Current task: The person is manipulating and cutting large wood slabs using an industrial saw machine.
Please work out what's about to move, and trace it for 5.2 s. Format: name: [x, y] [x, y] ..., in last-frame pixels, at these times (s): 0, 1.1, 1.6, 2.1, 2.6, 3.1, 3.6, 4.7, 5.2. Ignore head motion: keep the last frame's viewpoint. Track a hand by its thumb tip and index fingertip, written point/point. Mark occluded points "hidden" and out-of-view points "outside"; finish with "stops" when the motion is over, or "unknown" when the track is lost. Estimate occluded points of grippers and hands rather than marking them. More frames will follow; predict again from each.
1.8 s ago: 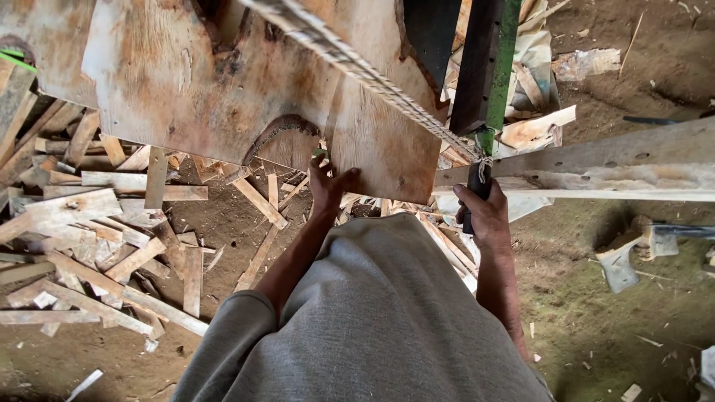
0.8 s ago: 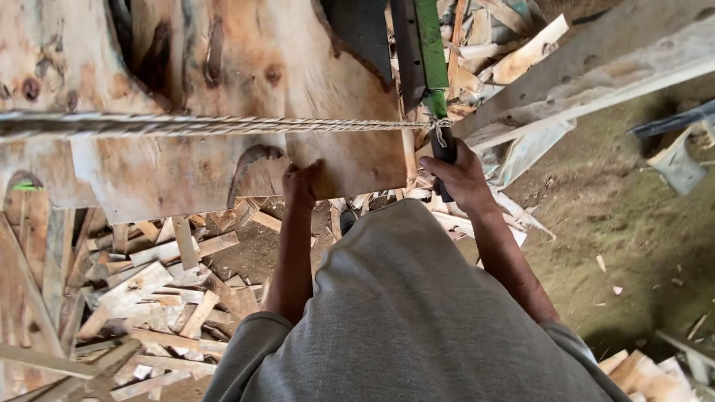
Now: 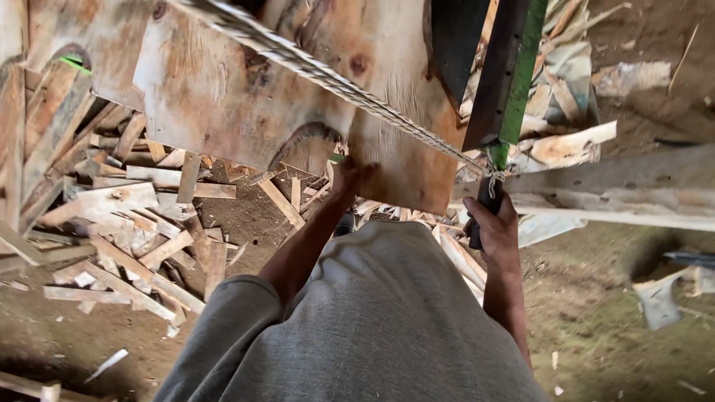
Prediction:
forked knotty wood veneer sheet: [296, 89] [276, 79] [278, 103] [263, 70] [329, 95] [328, 83] [327, 77] [316, 72] [327, 93]
green cutter blade lever with black handle: [505, 95] [481, 32] stops
left hand: [374, 164]/[365, 164] [197, 162]/[192, 163] [201, 166]/[202, 171] [185, 69]/[148, 55] [197, 25]/[185, 19] [204, 36]/[182, 28] [204, 34]/[178, 25] [200, 29]/[171, 20] [200, 35]/[168, 26]
right hand: [467, 200]/[480, 187] [394, 171]/[417, 148] [367, 157]/[374, 133] [343, 131]/[356, 101] [304, 15]/[331, 9] outside outside outside unknown

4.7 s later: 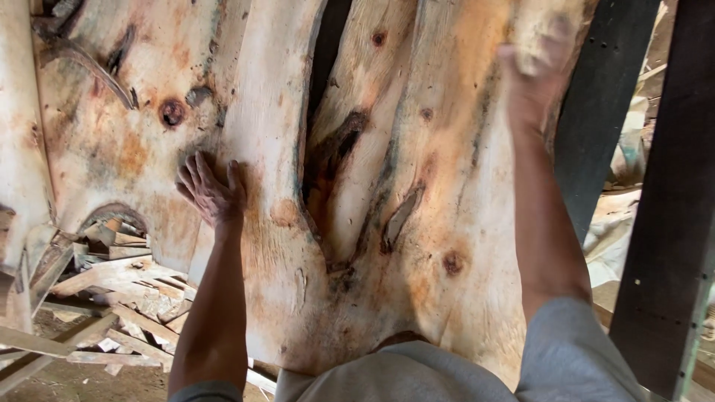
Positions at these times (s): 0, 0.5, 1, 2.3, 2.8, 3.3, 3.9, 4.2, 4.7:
forked knotty wood veneer sheet: [385, 218] [392, 226] [393, 230] [368, 208] [368, 196] [382, 188] [379, 199] [375, 210] [338, 253]
left hand: [235, 163]/[197, 153] [236, 171]/[195, 163] [235, 170]/[194, 162] [232, 158]/[193, 150] [223, 128]/[182, 118] [225, 100]/[178, 87] [293, 326]/[258, 311] [286, 313]/[272, 302] [296, 386]/[299, 350]

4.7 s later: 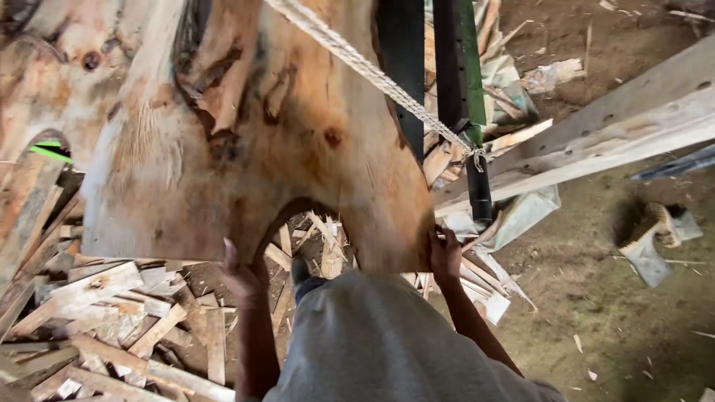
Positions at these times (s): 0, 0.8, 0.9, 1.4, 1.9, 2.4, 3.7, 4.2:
forked knotty wood veneer sheet: [263, 134] [283, 145] [293, 152] [296, 159] [293, 163] [306, 156] [339, 151] [341, 121]
green cutter blade lever with black handle: [461, 78] [461, 78] [461, 78] [457, 86] [461, 79] [465, 84] [464, 66] [468, 57]
left hand: [235, 235]/[240, 221] [341, 216]/[343, 213] [341, 213]/[344, 216] [368, 224]/[370, 228] [339, 221]/[336, 216] [307, 110]/[294, 110] [337, 73]/[331, 50] [340, 69]/[332, 48]
right hand: [432, 226]/[437, 222] [445, 231]/[451, 224] [444, 234]/[451, 227] [473, 185]/[472, 170] [450, 187]/[478, 151] [458, 183]/[475, 152] [464, 158]/[472, 145] [464, 157]/[473, 141]

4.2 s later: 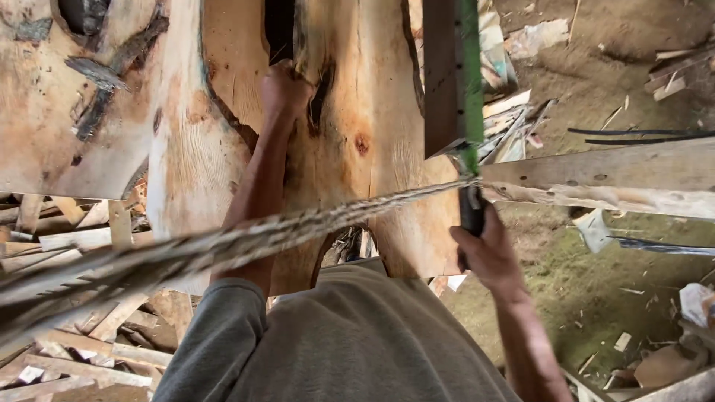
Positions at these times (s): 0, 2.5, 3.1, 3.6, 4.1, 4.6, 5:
forked knotty wood veneer sheet: [307, 151] hidden hidden [279, 91] [272, 111] [274, 119] [259, 118]
green cutter blade lever with black handle: [455, 89] [433, 113] [430, 122] [448, 124] [446, 126] [450, 142] [450, 142]
right hand: [450, 230]/[460, 204] [427, 222]/[442, 216] [426, 231]/[440, 228] [441, 220]/[458, 209] [458, 224]/[441, 223] [381, 213]/[394, 195] [379, 224]/[380, 210]

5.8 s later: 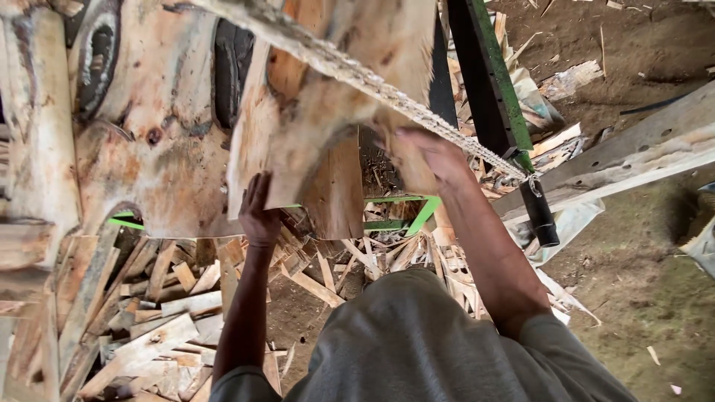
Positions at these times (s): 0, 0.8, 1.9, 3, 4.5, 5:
forked knotty wood veneer sheet: [330, 84] [264, 134] [295, 162] [255, 141] [248, 166] [332, 153]
left hand: [267, 192]/[279, 170] [278, 219]/[290, 217] [278, 235]/[284, 243] [301, 191]/[314, 187] [236, 256]/[233, 240] [305, 243]/[303, 226]
right hand: [400, 132]/[387, 126] [71, 236]/[71, 181] [380, 187]/[384, 178] [248, 169]/[234, 157] [363, 160]/[363, 145] [443, 178]/[450, 167]

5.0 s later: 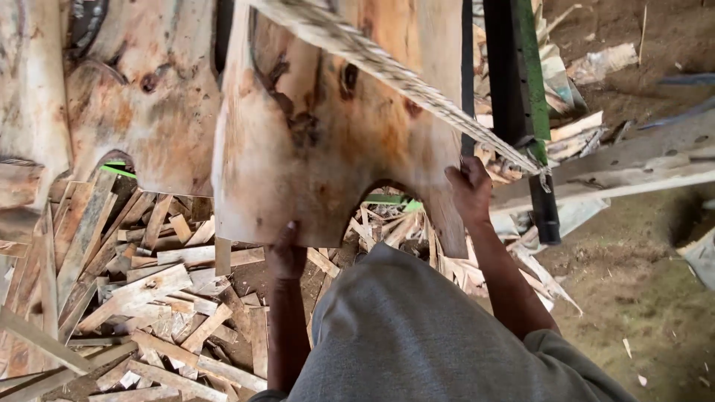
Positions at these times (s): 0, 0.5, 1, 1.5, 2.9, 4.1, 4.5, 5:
forked knotty wood veneer sheet: [335, 128] [374, 149] [383, 160] [381, 182] [399, 204] [401, 210] [412, 200] [409, 196]
green cutter blade lever with black handle: [520, 89] [520, 89] [555, 72] [578, 39] [553, 92] [545, 73] [563, 91] [562, 125]
left hand: [295, 220]/[296, 202] [366, 249]/[368, 239] [369, 258]/[373, 249] [377, 283]/[380, 272] [409, 309]/[408, 300] [406, 315]/[401, 300] [409, 275]/[396, 265] [306, 252]/[324, 242]
right hand: [449, 169]/[458, 158] [484, 200]/[490, 188] [546, 183]/[547, 174] [595, 160]/[588, 150] [548, 191]/[552, 169] [545, 178]/[548, 149] [550, 192]/[558, 163] [545, 192]/[553, 164]

